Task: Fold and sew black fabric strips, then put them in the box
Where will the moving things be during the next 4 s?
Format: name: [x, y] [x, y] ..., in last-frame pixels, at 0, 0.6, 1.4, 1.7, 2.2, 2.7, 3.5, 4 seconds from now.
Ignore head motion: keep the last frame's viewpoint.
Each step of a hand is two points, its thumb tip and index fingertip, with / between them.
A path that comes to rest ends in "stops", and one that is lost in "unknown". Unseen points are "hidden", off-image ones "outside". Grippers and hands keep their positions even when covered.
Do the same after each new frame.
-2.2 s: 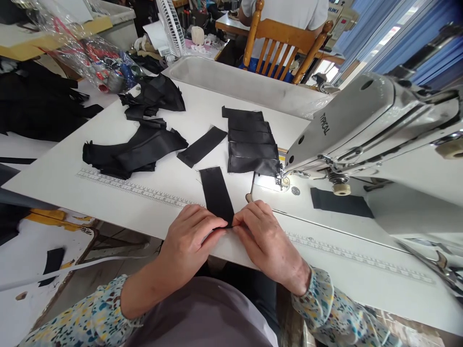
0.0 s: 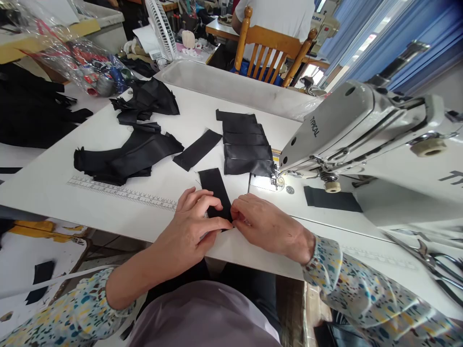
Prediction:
black fabric strip: [216, 193] [215, 185] [208, 183] [205, 179] [189, 188] [198, 197] [210, 188] [229, 181]
left hand: [212, 224]/[232, 230] [223, 221]/[218, 240] [223, 221]/[222, 234] [239, 202]/[242, 213] [246, 199]/[247, 195] [251, 205]/[252, 206] [252, 204]/[252, 209] [276, 193]/[272, 199]
right hand: [241, 218]/[237, 223] [243, 218]/[243, 223] [242, 210]/[238, 211] [273, 216]/[261, 211] [283, 244]/[264, 231] [241, 293]/[226, 288] [269, 211]/[256, 200] [286, 200]/[273, 188]

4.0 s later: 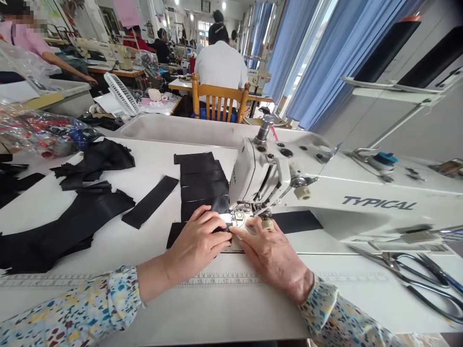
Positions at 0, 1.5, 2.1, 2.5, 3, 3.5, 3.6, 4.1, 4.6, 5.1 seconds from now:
black fabric strip: [181, 232] [202, 229] [202, 229] [203, 232] [210, 233] [215, 240] [205, 236] [209, 243] [212, 261] [216, 262]
left hand: [230, 235]/[229, 241] [226, 224]/[230, 228] [221, 225]/[236, 230] [220, 222]/[236, 228] [225, 227]/[228, 229] [230, 244]/[233, 228] [224, 243]/[233, 227] [224, 247]/[233, 239] [224, 258]/[229, 263] [225, 262]/[231, 263]
right hand: [244, 239]/[231, 227] [239, 257]/[228, 239] [240, 257]/[229, 238] [240, 262]/[228, 250] [245, 235]/[237, 231] [241, 238]/[238, 242] [238, 241]/[235, 244] [233, 247]/[230, 244] [240, 260]/[237, 268] [239, 259]/[240, 269]

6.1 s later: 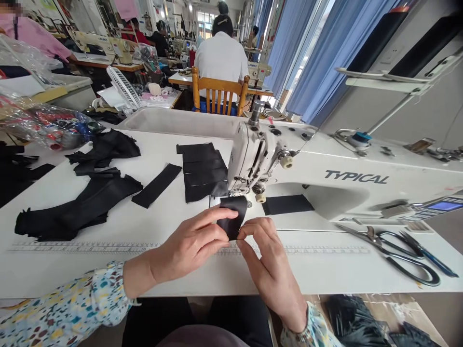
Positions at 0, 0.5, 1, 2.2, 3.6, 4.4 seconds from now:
black fabric strip: [232, 216] [222, 218] [221, 219] [221, 218] [217, 210] [221, 209]
left hand: [225, 241]/[226, 249] [219, 243]/[221, 252] [219, 242]/[218, 252] [218, 241]/[220, 243] [226, 243]/[229, 254] [236, 217]/[232, 225]
right hand: [245, 243]/[239, 247] [240, 244]/[235, 253] [239, 239]/[238, 250] [241, 239]/[240, 244] [241, 234]/[237, 234] [245, 221]/[234, 217]

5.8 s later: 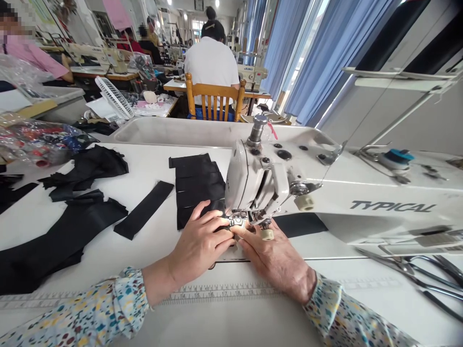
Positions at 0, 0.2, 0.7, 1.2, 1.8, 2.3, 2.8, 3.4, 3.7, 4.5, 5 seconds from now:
black fabric strip: [213, 220] [213, 219] [211, 219] [211, 219] [211, 218] [210, 217] [210, 216] [210, 217] [212, 224] [210, 229] [211, 229]
left hand: [234, 232]/[231, 240] [234, 232]/[230, 240] [233, 233]/[229, 242] [232, 233]/[228, 241] [232, 233]/[227, 242] [232, 234]/[227, 244] [232, 232]/[227, 243] [232, 232]/[229, 240] [232, 241]/[230, 248] [225, 234]/[235, 241] [225, 236]/[233, 245]
right hand: [244, 238]/[232, 228] [243, 238]/[232, 227] [244, 242]/[231, 229] [242, 240]/[231, 228] [242, 241]/[231, 228] [241, 243]/[230, 228] [242, 242]/[230, 228] [242, 240]/[231, 226] [242, 247]/[229, 238] [250, 247]/[235, 247] [246, 247]/[232, 247]

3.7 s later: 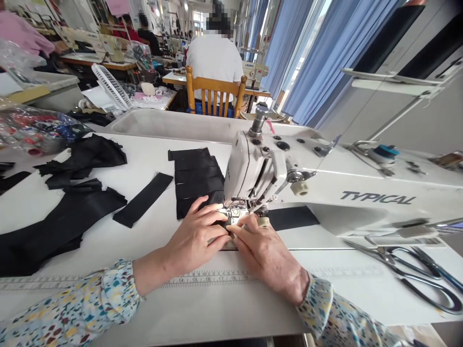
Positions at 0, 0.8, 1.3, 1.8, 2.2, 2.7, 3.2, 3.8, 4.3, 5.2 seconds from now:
black fabric strip: [210, 214] [208, 219] [209, 219] [208, 219] [209, 216] [208, 212] [207, 205] [206, 202] [206, 198] [205, 193]
left hand: [229, 230]/[227, 237] [223, 224]/[232, 231] [222, 225]/[229, 234] [220, 230]/[225, 239] [221, 226]/[230, 231] [219, 232]/[234, 231] [218, 225]/[231, 225] [220, 223]/[228, 223] [220, 219]/[229, 220] [222, 218]/[225, 210]
right hand: [238, 236]/[226, 227] [246, 236]/[232, 235] [242, 236]/[229, 236] [242, 240]/[227, 235] [243, 243]/[228, 237] [245, 246]/[228, 234] [245, 239]/[229, 227] [241, 232]/[229, 219] [235, 235]/[229, 218] [275, 239]/[269, 225]

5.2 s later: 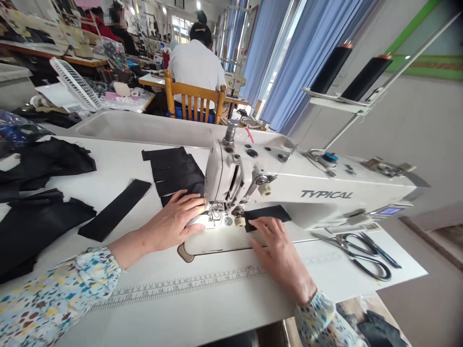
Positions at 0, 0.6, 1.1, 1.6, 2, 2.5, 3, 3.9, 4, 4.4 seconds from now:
black fabric strip: [185, 199] [179, 209] stops
black fabric strip: [268, 216] [227, 287] [179, 257] [184, 257] [172, 270] [175, 272] [172, 266] [179, 266] [183, 268] [186, 286]
left hand: [203, 223]/[206, 215] [221, 296]/[227, 260] [164, 223]/[173, 208] [154, 247]/[172, 249] [171, 206]/[183, 209] [132, 243]/[156, 236] [175, 296]/[186, 299] [181, 305]/[184, 274] [177, 294]/[184, 271] [179, 290]/[187, 273]
right hand: [253, 238]/[248, 225] [250, 267]/[243, 284] [218, 267]/[227, 285] [216, 274]/[205, 281] [205, 291]/[195, 305] [202, 290]/[194, 304] [196, 304]/[183, 308] [196, 291]/[190, 300] [195, 292]/[188, 295] [197, 286]/[192, 284]

